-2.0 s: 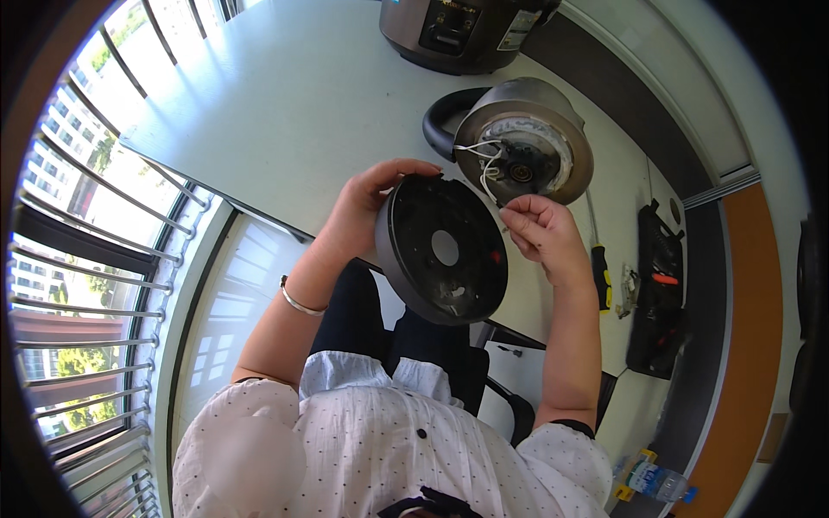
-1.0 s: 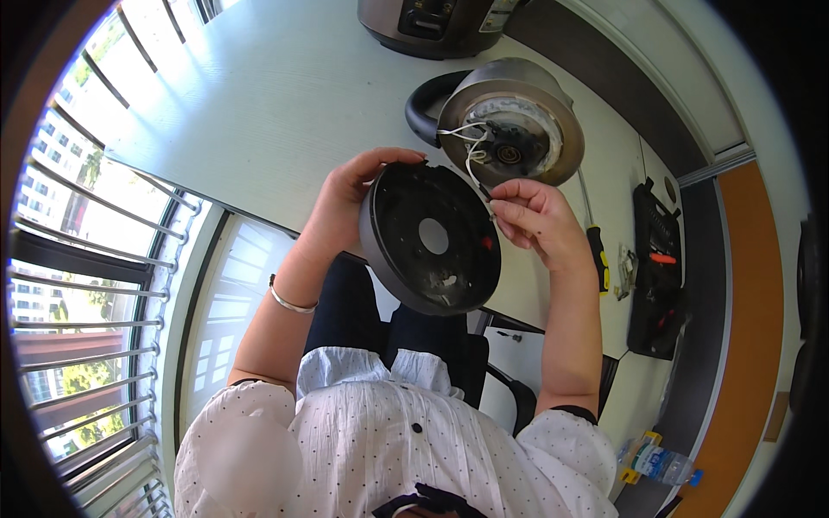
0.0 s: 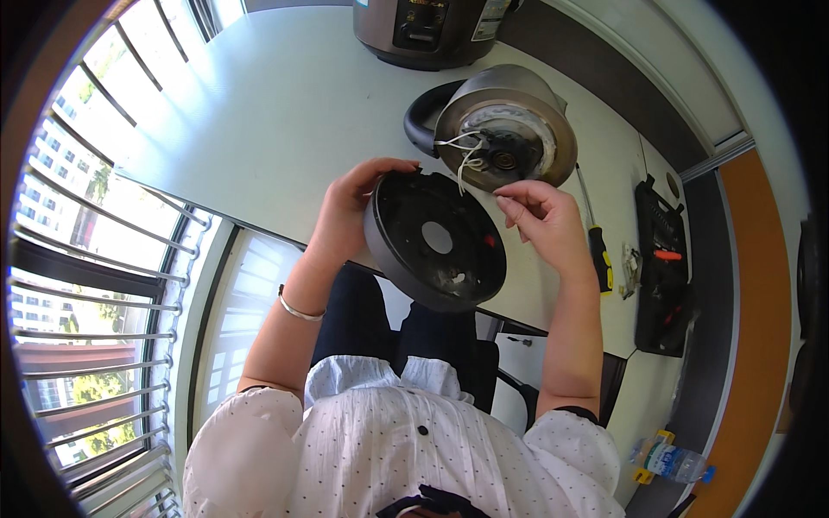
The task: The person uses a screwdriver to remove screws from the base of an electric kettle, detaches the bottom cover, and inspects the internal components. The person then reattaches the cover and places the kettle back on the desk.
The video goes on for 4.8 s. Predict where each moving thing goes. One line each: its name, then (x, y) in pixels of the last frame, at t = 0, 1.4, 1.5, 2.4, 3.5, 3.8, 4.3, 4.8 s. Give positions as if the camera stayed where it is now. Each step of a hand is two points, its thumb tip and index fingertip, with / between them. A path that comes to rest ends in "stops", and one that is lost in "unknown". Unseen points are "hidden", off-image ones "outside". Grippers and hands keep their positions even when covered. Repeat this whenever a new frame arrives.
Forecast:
stainless steel electric kettle: (501, 129) (506, 126) (507, 125) (505, 112) (509, 114) stops
round black kettle bottom cover: (435, 240) (452, 234) (461, 231) (505, 151) (541, 154) stops
left hand: (409, 203)/(412, 168) (418, 203)/(416, 162) (419, 199)/(420, 160) (467, 157)/(434, 129) (459, 181)/(457, 155) (465, 172)/(459, 146) (468, 167)/(459, 141) (464, 168)/(454, 138)
right hand: (499, 202)/(497, 196) (543, 162)/(569, 139) (544, 163)/(569, 139) (532, 178)/(581, 128) (569, 170)/(598, 137) (579, 166)/(599, 140) (584, 163)/(602, 142) (600, 155)/(604, 148)

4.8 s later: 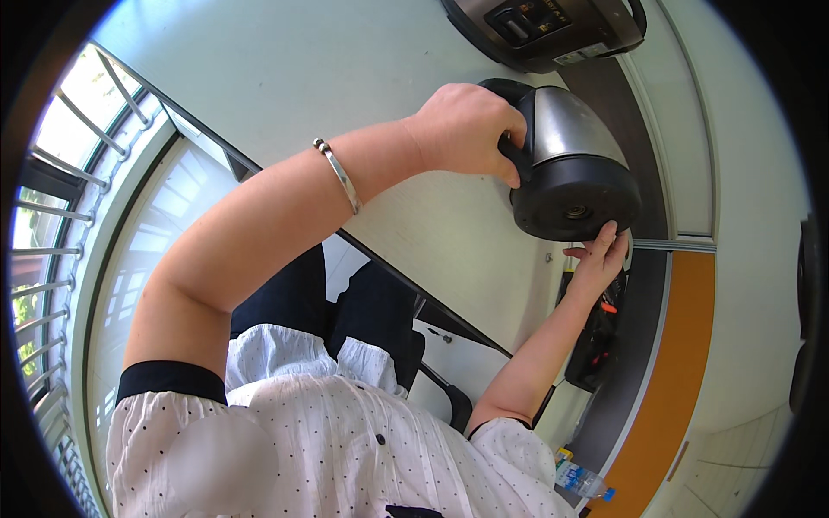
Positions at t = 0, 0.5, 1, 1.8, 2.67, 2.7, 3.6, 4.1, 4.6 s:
round black kettle bottom cover: (576, 199) (576, 199) (572, 197) (577, 206) (575, 205) (574, 203) (549, 171) (546, 168) (544, 177)
left hand: (505, 180)/(506, 145) (507, 181)/(507, 144) (511, 197)/(500, 144) (505, 182)/(520, 157) (510, 202)/(512, 156) (510, 203)/(508, 154) (505, 152)/(477, 119) (495, 142)/(471, 113) (493, 173)/(473, 127)
right hand: (614, 222)/(612, 212) (610, 220)/(611, 213) (607, 219)/(615, 209) (614, 221)/(612, 211) (611, 221)/(604, 212) (610, 221)/(604, 211) (583, 214)/(593, 203) (584, 214)/(594, 202) (576, 212)/(593, 199)

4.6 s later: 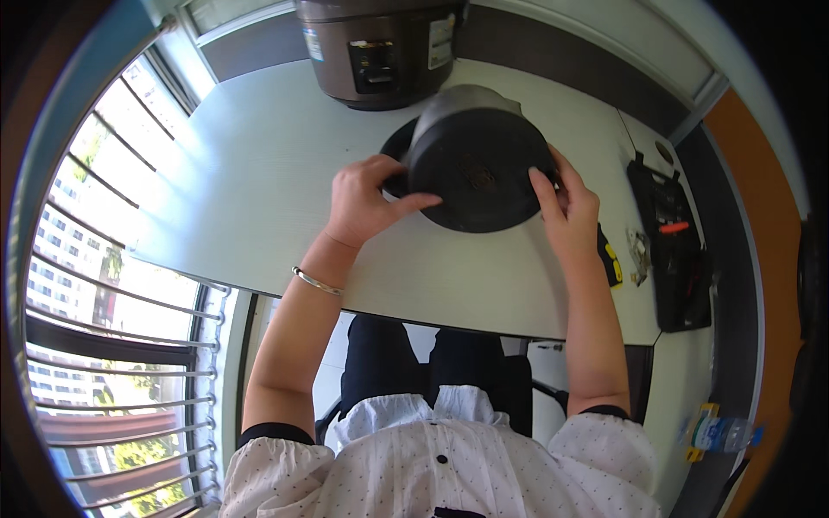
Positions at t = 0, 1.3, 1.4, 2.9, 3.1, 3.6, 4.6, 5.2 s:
round black kettle bottom cover: (479, 171) (481, 155) (481, 152) (488, 147) (491, 148) (491, 147) stops
left hand: (435, 203)/(401, 180) (430, 147)/(409, 124) (430, 138)/(413, 123) (425, 157)/(411, 118) (428, 158)/(412, 117) (432, 161)/(414, 116) (420, 144)/(411, 115) (430, 145)/(417, 116)
right hand: (531, 174)/(546, 148) (531, 158)/(543, 133) (531, 156)/(543, 128) (535, 169)/(557, 137) (538, 171)/(559, 136) (538, 174)/(561, 138) (529, 181)/(562, 136) (538, 175)/(566, 135)

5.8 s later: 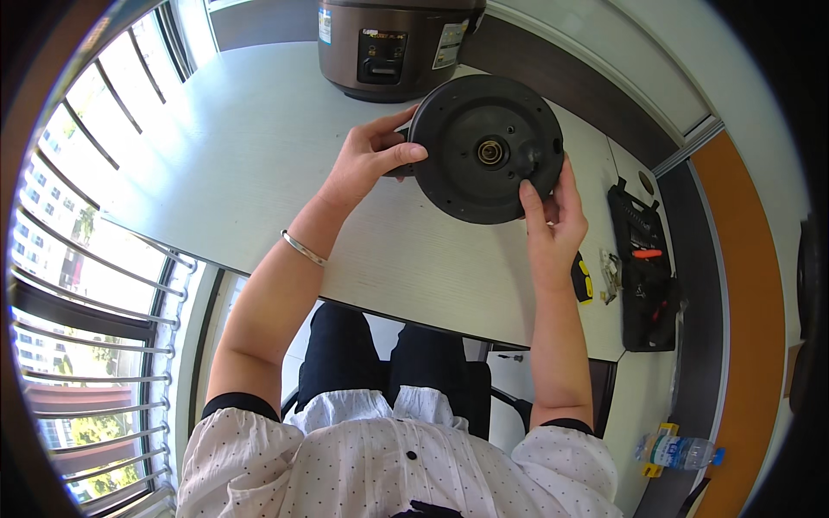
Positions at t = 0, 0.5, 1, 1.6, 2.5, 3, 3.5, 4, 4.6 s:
right hand: (524, 184)/(559, 153) (525, 183)/(559, 150) (520, 189)/(555, 156) (519, 191)/(551, 160) (518, 175)/(557, 150) (523, 175)/(556, 152) (520, 165)/(559, 146) stops

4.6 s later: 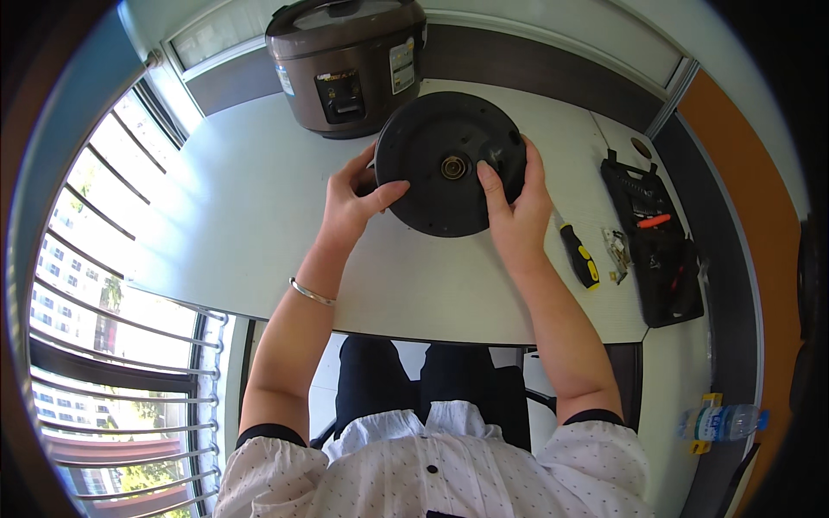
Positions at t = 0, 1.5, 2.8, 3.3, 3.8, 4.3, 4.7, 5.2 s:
left hand: (405, 185)/(387, 143) (409, 198)/(384, 146) (407, 200)/(387, 146) (411, 201)/(391, 147) (410, 204)/(390, 149) (414, 204)/(391, 148) stops

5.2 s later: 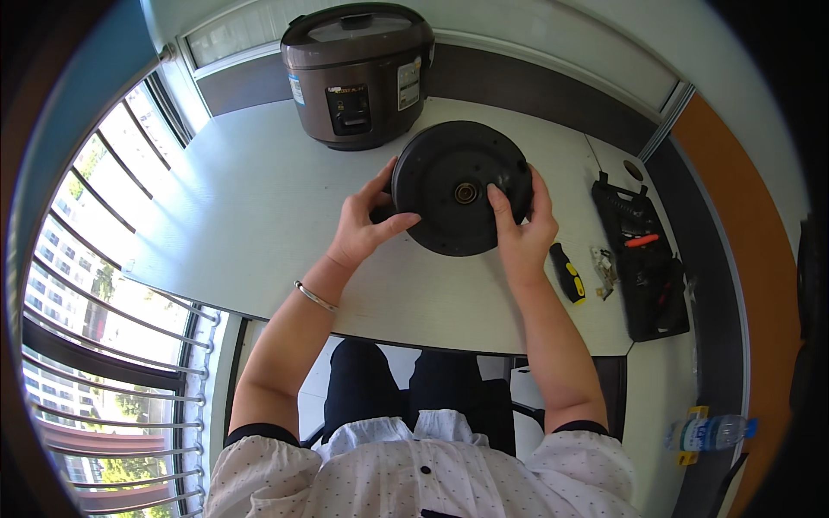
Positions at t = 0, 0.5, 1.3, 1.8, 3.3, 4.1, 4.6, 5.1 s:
right hand: (490, 189)/(525, 167) (492, 192)/(524, 170) (494, 189)/(526, 168) (495, 187)/(525, 168) (488, 188)/(520, 168) (520, 180)/(528, 166) stops

